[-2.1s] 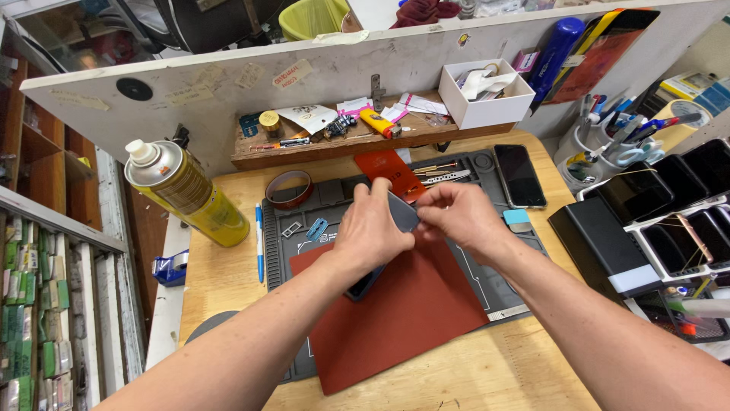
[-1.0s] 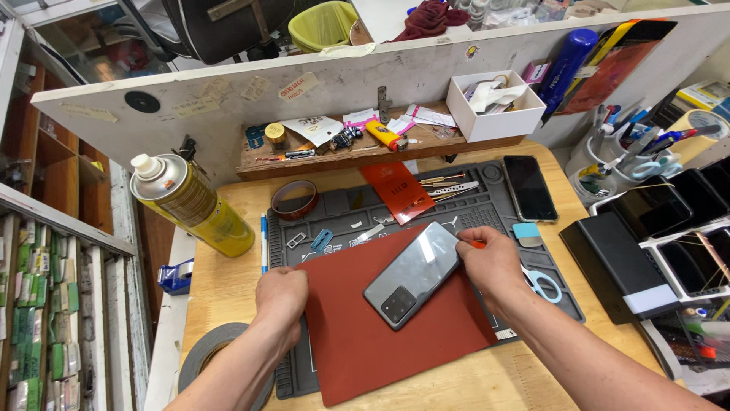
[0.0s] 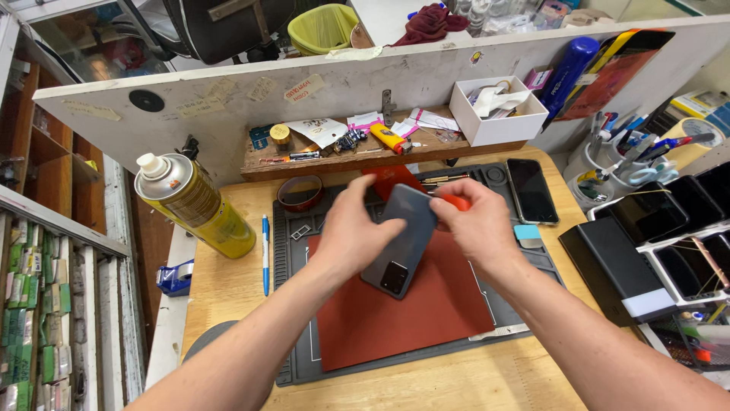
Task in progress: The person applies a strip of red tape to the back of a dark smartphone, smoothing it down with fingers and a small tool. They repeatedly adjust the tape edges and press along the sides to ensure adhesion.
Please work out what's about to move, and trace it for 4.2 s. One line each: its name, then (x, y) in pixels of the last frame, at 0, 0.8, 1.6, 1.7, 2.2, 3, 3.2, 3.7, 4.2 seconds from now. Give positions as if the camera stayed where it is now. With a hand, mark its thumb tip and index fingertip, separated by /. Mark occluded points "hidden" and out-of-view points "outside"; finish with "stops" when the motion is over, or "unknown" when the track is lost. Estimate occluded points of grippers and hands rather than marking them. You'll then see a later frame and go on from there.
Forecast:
dark gray smartphone: (400, 241) (402, 233) (398, 234) (393, 243) (388, 271) (389, 277) (390, 278) (390, 277) (381, 261)
thin red plastic strip: (453, 201) (445, 181) (435, 177) (440, 177) (410, 203) (407, 209) (407, 209) (406, 208) (425, 201)
small clear dropper bottle: (486, 245) (486, 245) (486, 245) (486, 245) (482, 223) (442, 194) (442, 193) (445, 199) (491, 209)
left hand: (398, 221)/(369, 173) (432, 212)/(398, 184) (429, 214)/(396, 178) (425, 218)/(391, 188) (391, 227)/(384, 218) (396, 231)/(380, 225) (397, 231)/(380, 226) (397, 229)/(380, 225) (402, 220)/(384, 211)
right hand: (434, 202)/(434, 198) (431, 185)/(427, 183) (456, 172)/(452, 158) (487, 178)/(487, 176) (468, 213)/(476, 209) (429, 186)/(438, 187) (430, 190)/(439, 181) (437, 201)/(446, 190) (479, 217)/(485, 205)

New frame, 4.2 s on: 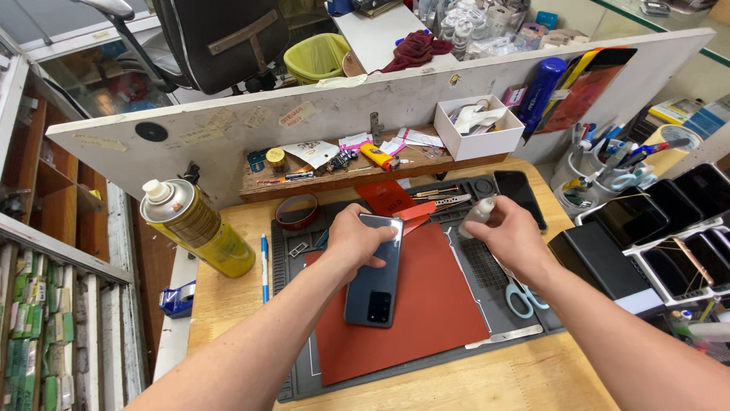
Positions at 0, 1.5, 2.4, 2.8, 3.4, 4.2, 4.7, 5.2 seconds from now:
dark gray smartphone: (375, 272) (393, 282) (384, 277) (383, 274) stops
thin red plastic strip: (415, 212) (428, 248) hidden hidden hidden hidden (423, 250) (423, 250)
left hand: (394, 231)/(376, 224) (408, 307)/(375, 260) (396, 304)/(372, 243) (395, 297)/(371, 245) stops
right hand: (468, 225)/(474, 214) (430, 246)/(428, 251) (422, 252)/(423, 256) (426, 249)/(425, 252) (427, 250)/(425, 253) (423, 251)/(431, 262) (422, 251)/(426, 262) (423, 255)/(424, 263)

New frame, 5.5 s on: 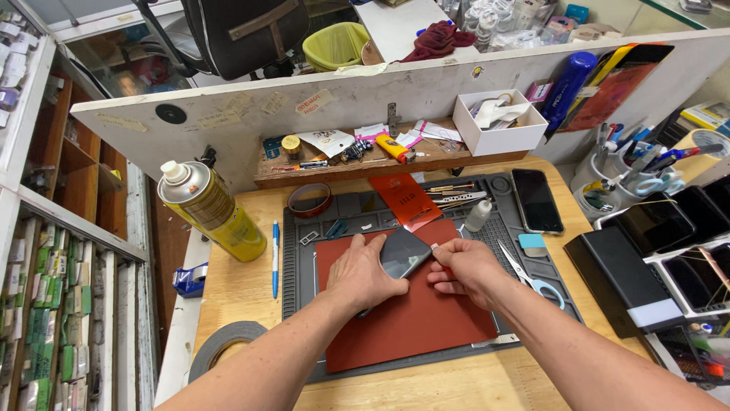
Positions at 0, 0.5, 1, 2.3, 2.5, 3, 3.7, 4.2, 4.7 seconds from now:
dark gray smartphone: (394, 266) (396, 268) (395, 266) (423, 284) stops
thin red plastic strip: (435, 247) (435, 247) (436, 248) (431, 223) (422, 225) (418, 226) (407, 227) (406, 228) (415, 226)
small clear dropper bottle: (479, 216) (479, 216) (479, 216) (479, 216) (479, 216) (460, 205) (430, 228) (430, 230) (490, 208)
left hand: (401, 289)/(381, 236) (401, 293)/(382, 237) (403, 291)/(383, 237) (409, 237)/(407, 236) (397, 235)/(397, 240) (387, 235)/(397, 237) (387, 235)/(397, 240) (387, 235)/(398, 241) (390, 241)/(398, 240)
right hand: (436, 248)/(436, 258) (433, 247)/(436, 258) (436, 250)/(437, 260) (421, 228)/(425, 223) (479, 226)/(497, 232) (454, 222)/(468, 205) (428, 244)/(431, 217) (429, 245)/(433, 222) (481, 214)/(495, 205)

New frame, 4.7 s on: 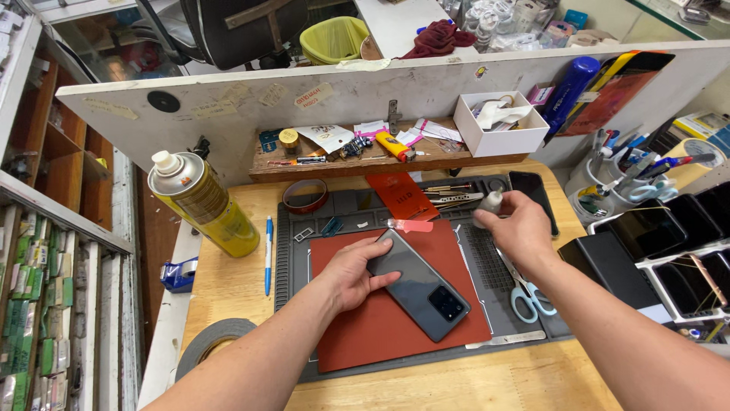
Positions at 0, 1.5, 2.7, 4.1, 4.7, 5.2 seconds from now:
dark gray smartphone: (416, 285) (414, 281) (413, 279) (380, 252) stops
thin red plastic strip: (412, 225) (393, 222) hidden (456, 233) (452, 234) (431, 230)
left hand: (386, 239)/(394, 238) (383, 223)/(396, 234) (380, 239)/(390, 233) (411, 251)/(407, 243) (412, 251)/(407, 242) (413, 253)/(415, 237)
right hand: (478, 215)/(491, 206) (396, 219)/(398, 222) (418, 233)/(420, 239) (441, 238)/(436, 226) (442, 238)/(438, 230) (435, 237)/(431, 230)

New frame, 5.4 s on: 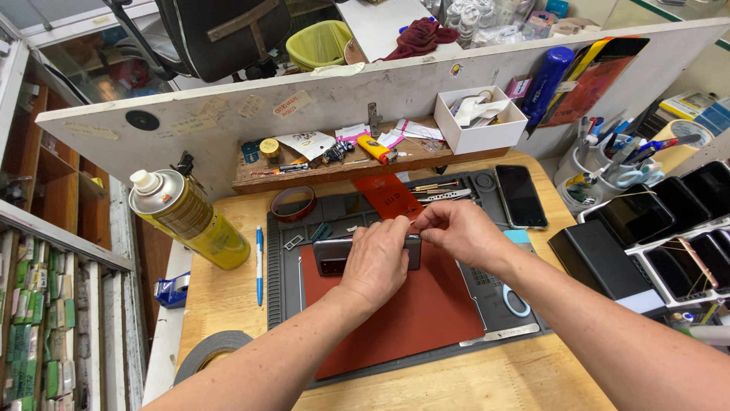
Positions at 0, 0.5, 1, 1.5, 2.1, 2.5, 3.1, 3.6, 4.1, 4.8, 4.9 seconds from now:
dark gray smartphone: (364, 255) (362, 253) (359, 255) (362, 254) (363, 254) (363, 255) (361, 256) (365, 256) (362, 255) (373, 239) (375, 239)
thin red plastic strip: (417, 227) (420, 226) hidden hidden hidden hidden hidden (439, 262) (438, 263) (401, 218) (402, 219)
small clear dropper bottle: (466, 211) (466, 211) (466, 211) (466, 211) (466, 211) (466, 211) (466, 211) (466, 211) (451, 210) (462, 200) (459, 210)
left hand: (403, 252)/(404, 236) (410, 257)/(410, 235) (414, 255)/(406, 235) (413, 257)/(408, 234) (410, 256)/(407, 236) (409, 254)/(407, 234) (405, 258)/(404, 240) (408, 254)/(406, 237) (398, 260)/(404, 249) (364, 243)/(375, 231) (363, 246)/(375, 232)
right hand: (420, 234)/(417, 230) (426, 242)/(426, 232) (423, 251)/(422, 251) (430, 237)/(427, 239) (424, 255)/(427, 256) (425, 256)/(429, 254) (422, 266)/(426, 263) (461, 234)/(481, 204) (446, 224)/(456, 201) (464, 199)/(461, 191) (458, 201)/(457, 201)

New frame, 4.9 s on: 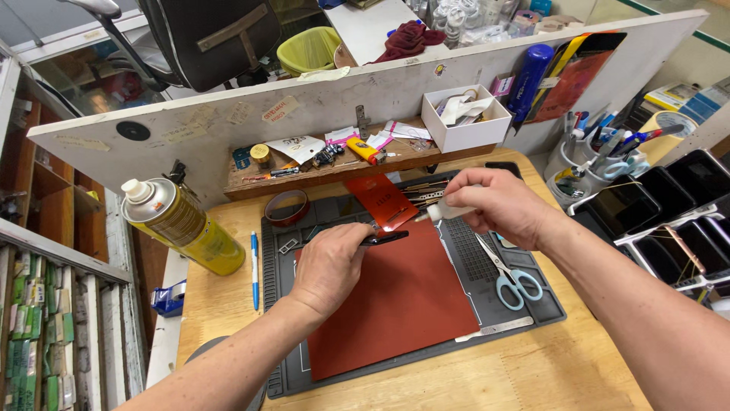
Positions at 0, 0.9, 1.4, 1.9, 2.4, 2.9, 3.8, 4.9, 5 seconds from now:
dark gray smartphone: (371, 240) (362, 240) (365, 224) (380, 252) (378, 259) (384, 249) (385, 254) (393, 248) (393, 251)
thin red plastic strip: (397, 219) (409, 226) (414, 197) (433, 220) (427, 236) hidden hidden hidden hidden
small clear dropper bottle: (452, 208) (439, 217) (464, 196) (468, 209) (456, 214) (456, 214) (456, 214) hidden hidden
left hand: (359, 248)/(371, 233) (355, 247)/(361, 233) (361, 234)/(360, 224) (383, 254)/(382, 222) (390, 256)/(388, 225) (401, 279)/(392, 224) (401, 281)/(388, 224) (416, 233)/(401, 191) (419, 235)/(402, 196)
right hand: (452, 199)/(451, 199) (433, 203)/(442, 216) (477, 184)/(457, 187) (457, 221)/(466, 202) (465, 224)/(468, 194) (426, 249)/(428, 243) (421, 251)/(425, 253) (420, 196)/(420, 205) (421, 199)/(423, 208)

